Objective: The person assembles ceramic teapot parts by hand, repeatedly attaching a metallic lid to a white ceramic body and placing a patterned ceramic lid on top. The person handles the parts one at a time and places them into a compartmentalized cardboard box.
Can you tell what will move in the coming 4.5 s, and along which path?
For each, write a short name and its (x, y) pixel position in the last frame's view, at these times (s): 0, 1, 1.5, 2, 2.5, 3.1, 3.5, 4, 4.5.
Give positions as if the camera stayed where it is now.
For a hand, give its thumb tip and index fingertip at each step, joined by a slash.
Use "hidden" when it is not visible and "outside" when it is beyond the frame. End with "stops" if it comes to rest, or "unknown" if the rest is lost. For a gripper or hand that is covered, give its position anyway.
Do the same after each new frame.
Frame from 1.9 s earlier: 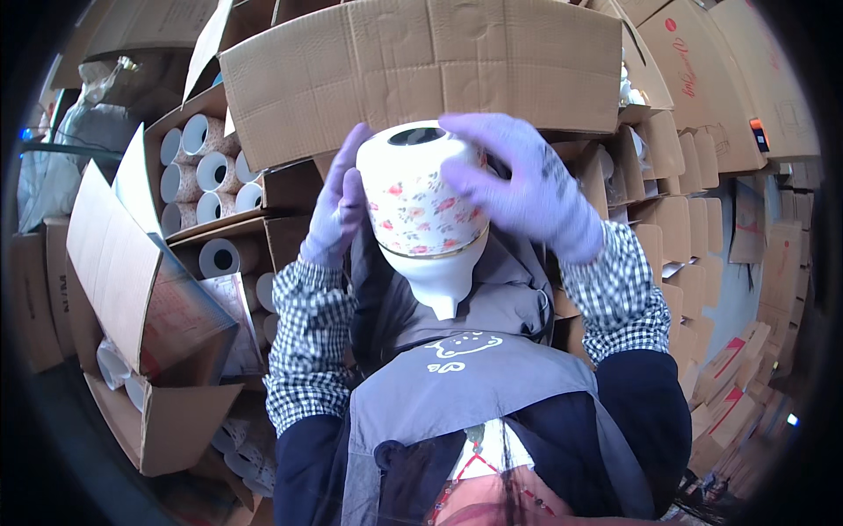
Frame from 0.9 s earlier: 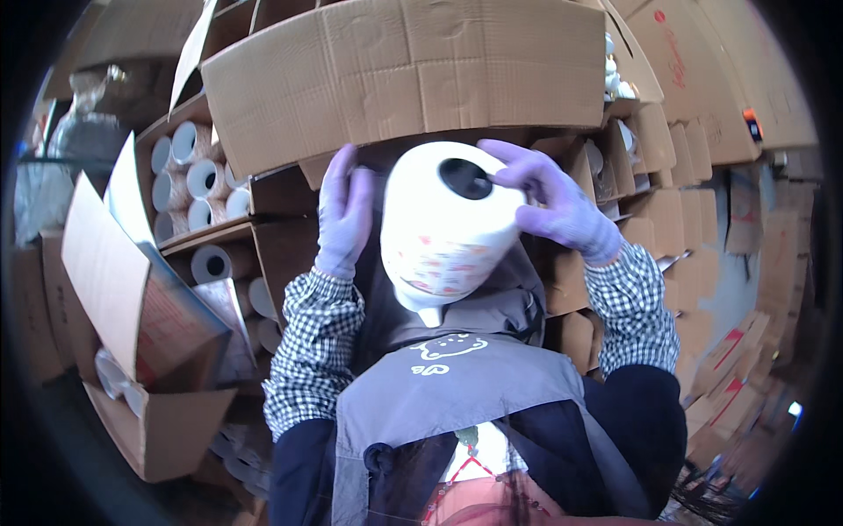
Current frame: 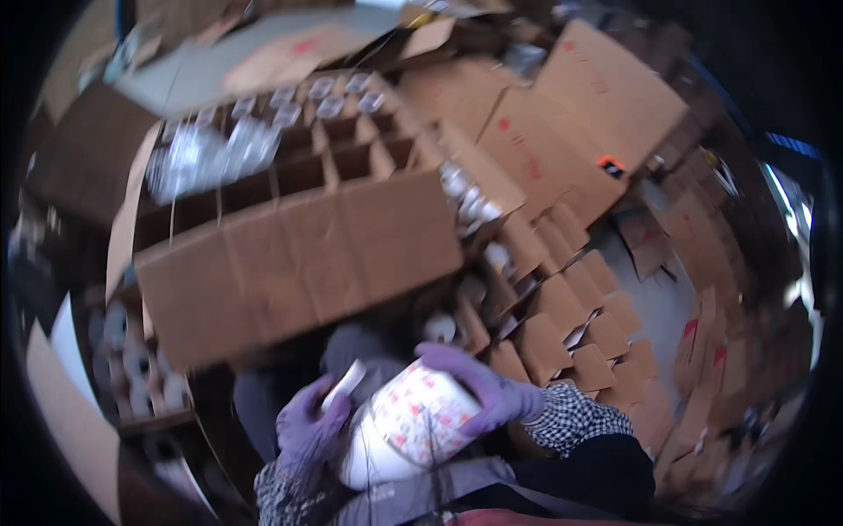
white jug body with handle and spout: (373, 454) (341, 461) (340, 464) (361, 459) (381, 462) (231, 256) (193, 179) (201, 225) (282, 238)
floral patterned jug base shell: (424, 410) (413, 455) (407, 450) (422, 431) (435, 434) (173, 159) (180, 129) (169, 154) (226, 160)
left hand: (338, 397)/(331, 383) (317, 412)/(319, 410) (319, 413)/(325, 406) (364, 437)/(337, 417) (380, 448)/(349, 423) (226, 263)/(220, 259) (229, 210)/(224, 209) (220, 211)/(215, 212) (228, 274)/(233, 258)
right hand: (463, 437)/(425, 360) (448, 453)/(434, 434) (444, 455)/(435, 432) (458, 412)/(465, 413) (466, 427)/(471, 432) (460, 213)/(462, 214) (435, 217)/(439, 216) (435, 217)/(444, 213) (527, 185)/(532, 175)

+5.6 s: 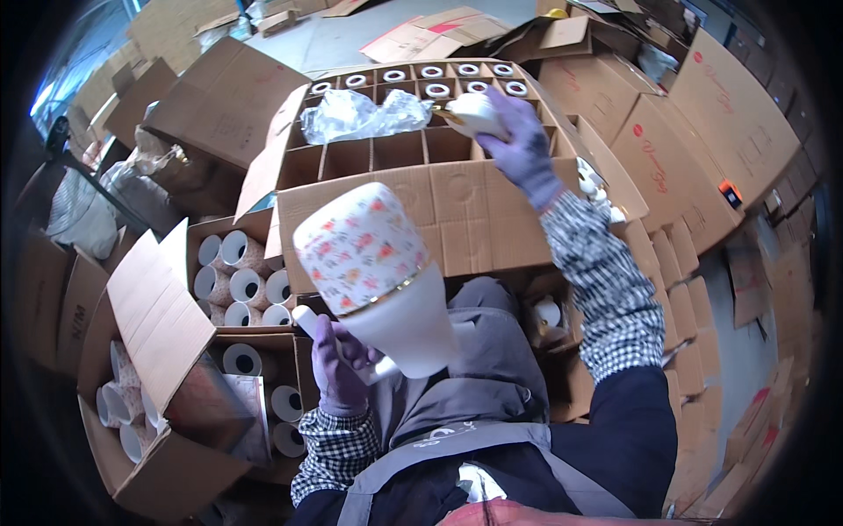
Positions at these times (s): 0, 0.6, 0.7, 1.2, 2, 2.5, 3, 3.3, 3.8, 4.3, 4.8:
white jug body with handle and spout: (402, 329) (410, 358) (431, 378) (425, 384) (443, 368) (426, 373) (430, 365) (430, 363) (417, 367) (414, 352) (411, 331)
floral patterned jug base shell: (360, 247) (441, 300) (462, 325) (440, 336) (480, 347) (471, 339) (490, 319) (502, 314) (535, 208) (429, 88) (456, 97)
silver glass vacuum liner: hidden hidden hidden hidden hidden hidden (463, 338) (470, 336) (452, 342) (437, 310) (417, 276)
white lid with gold lever: (476, 114) (399, 123) stops
left hand: (319, 320)/(342, 334) (400, 355)/(389, 360) (423, 372)/(410, 376) (407, 364)/(403, 364) (430, 372)/(422, 360) (417, 366)/(409, 363) (413, 365)/(407, 360) (411, 369)/(403, 364) (390, 375)/(383, 376) (380, 360)/(373, 361) (366, 340)/(364, 341)
right hand: (479, 139)/(487, 89) (441, 302)/(427, 236) (456, 327)/(443, 263) (462, 364)/(411, 296) (507, 388)/(469, 331) (528, 363)/(473, 335) (502, 348)/(483, 275) (509, 346)/(510, 276) (553, 220)/(565, 167) (466, 69)/(449, 65) (467, 77)/(485, 74)

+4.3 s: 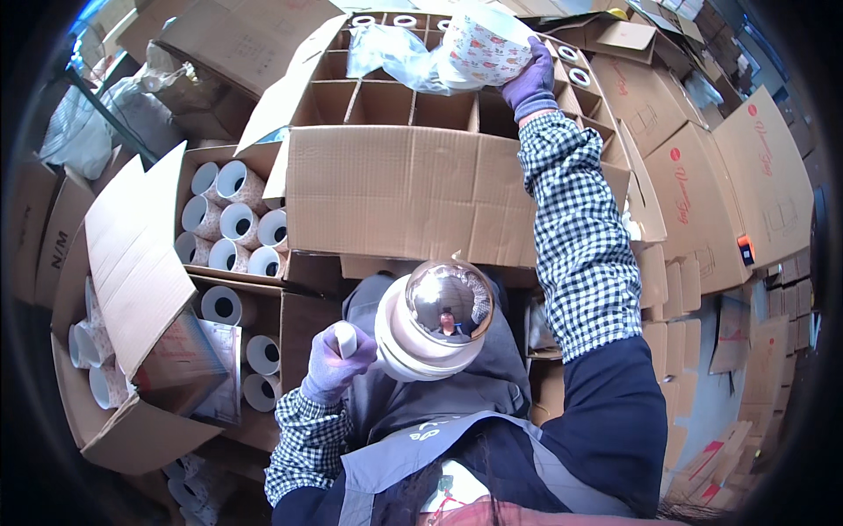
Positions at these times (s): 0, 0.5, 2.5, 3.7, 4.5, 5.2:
white jug body with handle and spout: (415, 345) (419, 326) (483, 360) (454, 389) (514, 350) (476, 390)
floral patterned jug base shell: (485, 46) (507, 69) hidden hidden hidden (538, 85)
silver glass vacuum liner: (449, 301) (437, 262) (476, 367) (493, 354) (502, 371) (502, 329)
left hand: (376, 347)/(367, 347) (366, 329)/(363, 327) (422, 315)/(434, 281) (419, 347)/(413, 315) (470, 311)/(469, 303) (511, 373)/(542, 324)
right hand: (534, 37)/(513, 27) (530, 46)/(547, 48) (532, 292)/(518, 292) (525, 384)/(511, 342) (533, 312)/(520, 303) (542, 283)/(511, 271)

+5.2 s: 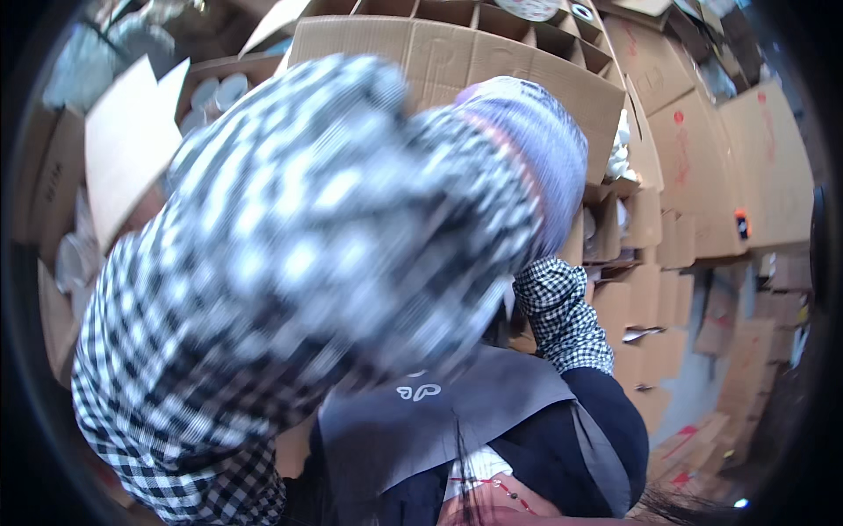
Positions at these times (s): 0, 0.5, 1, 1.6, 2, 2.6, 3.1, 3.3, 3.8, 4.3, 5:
white jug body with handle and spout: (444, 257) (366, 273) (395, 253) stops
silver glass vacuum liner: (481, 222) (482, 190) (499, 176) (486, 176) (457, 144) (470, 137) (473, 198) (483, 169) (482, 177) (489, 188) (483, 194)
white rubber seal ring: hidden (393, 209) (393, 209) (406, 148) (407, 64) (405, 54) (360, 76) (365, 60) (410, 145) (426, 158) (442, 171)
left hand: (476, 219)/(512, 177) (300, 266)/(325, 196) (357, 246)/(393, 203) (386, 162)/(381, 150) (394, 131)/(388, 114) (389, 128)/(401, 82) (350, 92)/(416, 70) (413, 132)/(410, 46) (404, 71)/(459, 84) (463, 126)/(490, 72) (434, 90)/(498, 95)
right hand: (523, 175)/(492, 159) (535, 191)/(500, 178) (552, 186)/(517, 168) (548, 181)/(516, 165) (518, 154)/(512, 135) (539, 152)/(539, 129) (487, 284)/(582, 222) (511, 262)/(577, 171) (552, 209)/(531, 176) (549, 195)/(499, 167) (546, 193)/(489, 176)

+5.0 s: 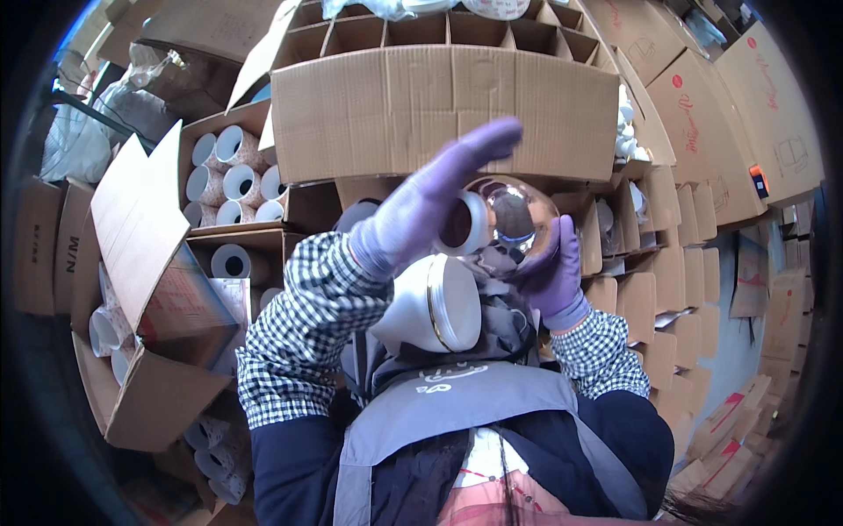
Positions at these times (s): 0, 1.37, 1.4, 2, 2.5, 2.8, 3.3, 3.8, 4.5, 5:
white jug body with handle and spout: (429, 305) (477, 298) (476, 297) (473, 317) (436, 293) (419, 296) (412, 313) (424, 291) (421, 303) (421, 303)
floral patterned jug base shell: (497, 5) (497, 5) (497, 5) (497, 5) (497, 5) (497, 5) (497, 5) outside (353, 79) (363, 84)
silver glass vacuum liner: (507, 225) (530, 262) (531, 262) (498, 302) (480, 259) (430, 268) (402, 266) (398, 235) (393, 239) (393, 239)
white rubber seal ring: (464, 224) (532, 241) (533, 240) hidden hidden hidden hidden hidden hidden hidden
left hand: (441, 146)/(508, 127) (480, 225)/(485, 205) (485, 222)/(489, 206) (486, 257)/(492, 223) (403, 266)/(386, 228) (404, 270)/(407, 234) (378, 279)/(384, 244) (338, 249)/(371, 221) (229, 122)/(322, 60) (256, 125)/(324, 77)
right hand: (571, 213)/(510, 204) (570, 253)/(549, 235) (570, 254)/(553, 233) (527, 277)/(501, 247) (497, 280)/(509, 222) (453, 323)/(458, 249) (421, 311)/(408, 250) (509, 4)/outside (364, 127)/(300, 62) (363, 111)/(390, 67)

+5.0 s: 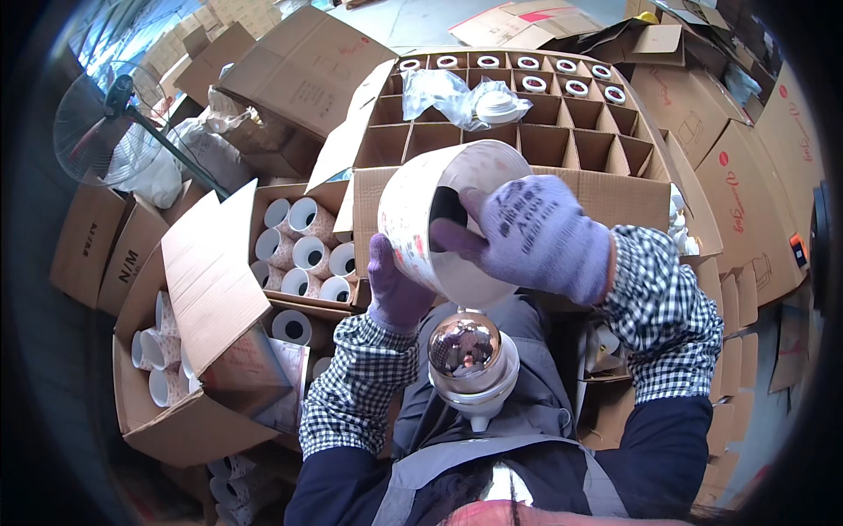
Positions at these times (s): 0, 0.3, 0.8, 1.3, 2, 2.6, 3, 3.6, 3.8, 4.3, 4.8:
floral patterned jug base shell: (452, 221) (449, 229) (437, 222) (435, 255) (460, 323) (464, 327) (461, 326) (466, 329) (467, 333) (457, 337) (471, 336)
left hand: (358, 239)/(414, 199) (350, 258)/(398, 200) (345, 243)/(386, 200) (325, 262)/(382, 214) (414, 329)/(414, 281) (429, 338)/(420, 285) (405, 324)/(397, 286) (412, 327)/(393, 286) (408, 315)/(386, 290) (408, 340)/(399, 283) (435, 353)/(434, 277)
right hand: (451, 246)/(472, 204) (451, 262)/(433, 213) (440, 262)/(443, 217) (508, 209)/(487, 176) (504, 351)/(497, 264) (511, 359)/(499, 271) (519, 333)/(498, 280) (522, 289)/(519, 261) (550, 295)/(537, 266) (510, 334)/(502, 293) (507, 355)/(508, 284)

